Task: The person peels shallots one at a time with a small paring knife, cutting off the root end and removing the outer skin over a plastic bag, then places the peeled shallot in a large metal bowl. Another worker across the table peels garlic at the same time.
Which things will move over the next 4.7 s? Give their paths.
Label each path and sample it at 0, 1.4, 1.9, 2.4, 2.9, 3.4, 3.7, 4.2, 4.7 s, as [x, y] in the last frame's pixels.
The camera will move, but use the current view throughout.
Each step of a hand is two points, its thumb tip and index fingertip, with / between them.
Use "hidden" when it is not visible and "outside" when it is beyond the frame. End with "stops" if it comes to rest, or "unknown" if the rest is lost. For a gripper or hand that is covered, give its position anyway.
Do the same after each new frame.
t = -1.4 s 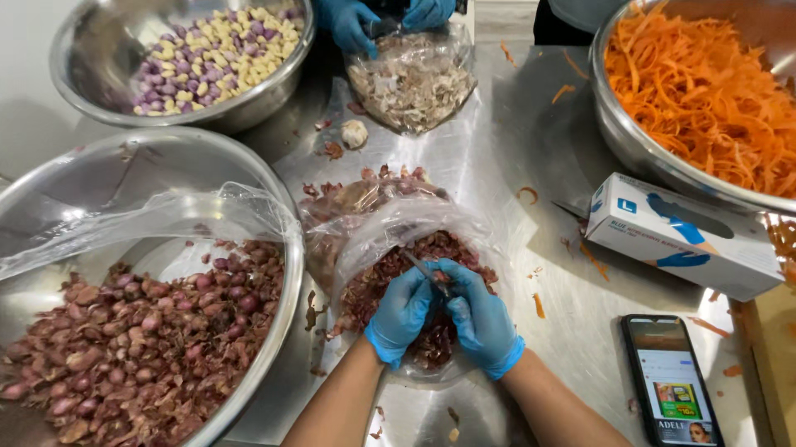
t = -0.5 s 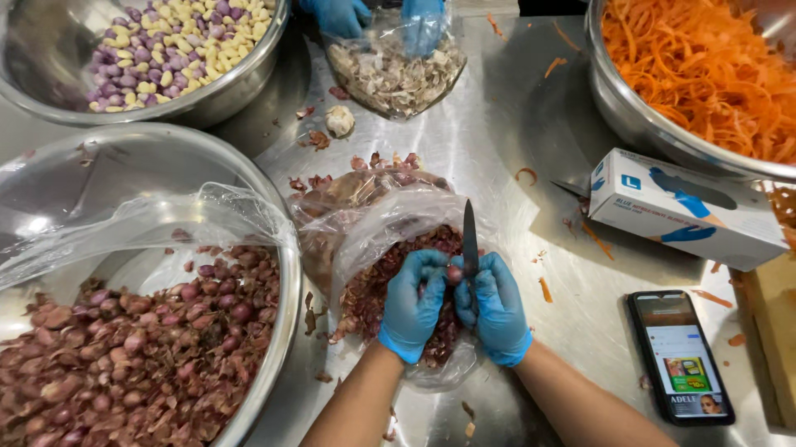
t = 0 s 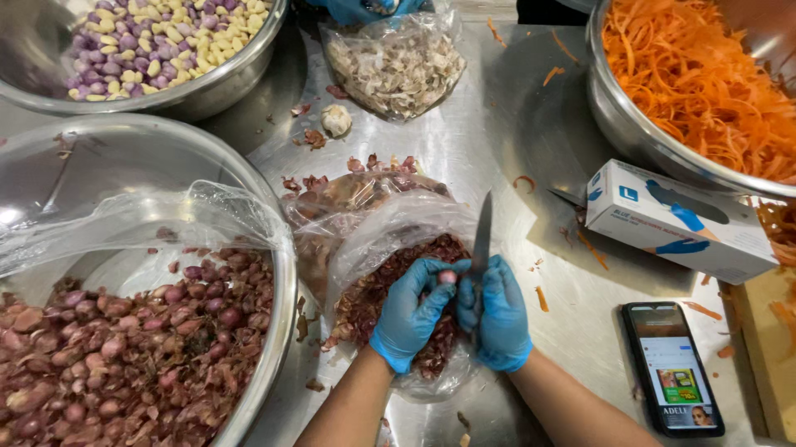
small paring knife: [481, 246] [461, 257] [468, 265] [457, 269] [463, 266] [490, 247] [483, 251] [440, 263] [461, 246]
small purple shallot: [446, 277] [444, 272] [440, 260] [445, 268] [458, 278] [464, 272] [463, 275] [444, 262] [443, 256]
left hand: [454, 282]/[456, 269] [448, 272]/[448, 268] [443, 274]/[445, 254] [448, 272]/[452, 265] [461, 283]/[462, 280] [464, 278]/[468, 265] [469, 279]/[474, 266] [448, 273]/[451, 255] [446, 265]/[445, 241]
right hand: [490, 270]/[469, 268] [473, 282]/[451, 260] [478, 282]/[467, 243] [466, 296]/[462, 254] [473, 296]/[477, 263] [493, 274]/[477, 271] [488, 281]/[474, 273] [467, 289]/[456, 252] [476, 277]/[462, 251]

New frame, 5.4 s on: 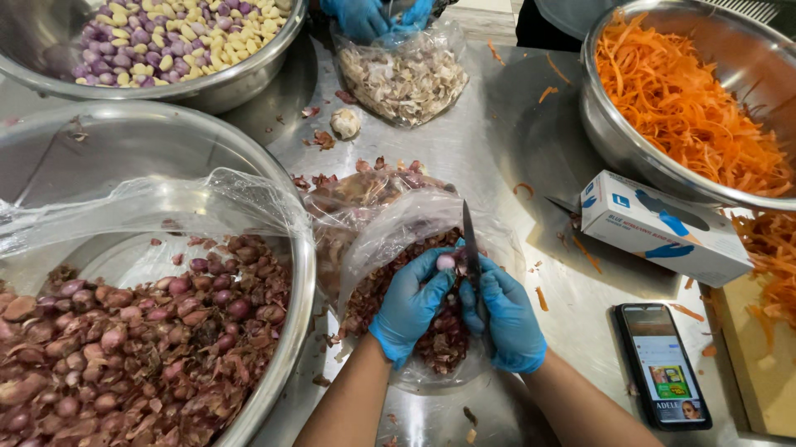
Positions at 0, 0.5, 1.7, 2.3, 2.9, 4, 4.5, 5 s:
small paring knife: [471, 251] [457, 256] [455, 275] [477, 249] [451, 264] [493, 246] [479, 235] [469, 228]
left hand: [451, 268]/[462, 254] [450, 267]/[460, 247] [456, 275]/[448, 273] [444, 266]/[455, 261] [438, 266]/[443, 250] [439, 265]/[460, 267] [486, 400]/[481, 351] unknown
right hand: [484, 275]/[465, 256] [473, 282]/[464, 246] [470, 302]/[464, 248] [486, 276]/[470, 247] [463, 297]/[459, 258] [496, 274]/[486, 243] [476, 268]/[470, 240] [461, 265]/[455, 240]

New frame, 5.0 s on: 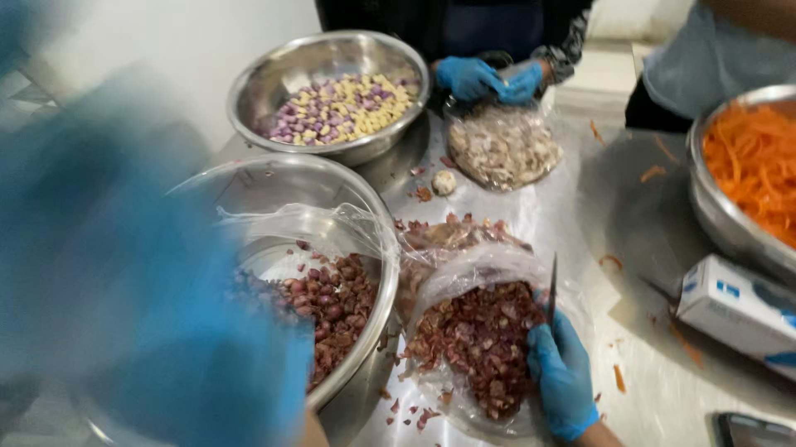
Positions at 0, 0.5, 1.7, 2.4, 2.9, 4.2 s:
small paring knife: [552, 296] [543, 299] [519, 343] [530, 342] [562, 329] [513, 329]
small reddish shallot: hidden hidden [528, 341] [529, 349] [535, 347] [517, 323]
left hand: [252, 112]/[196, 80] [430, 338]/[424, 312] [523, 356]/[524, 334] [532, 359]/[530, 346] [532, 352]/[535, 334] [515, 329]/[525, 318]
right hand: [539, 330]/[537, 305] [527, 334]/[532, 302] [536, 371]/[544, 337] [541, 371]/[544, 343] [569, 361]/[555, 360] [533, 365]/[535, 322]

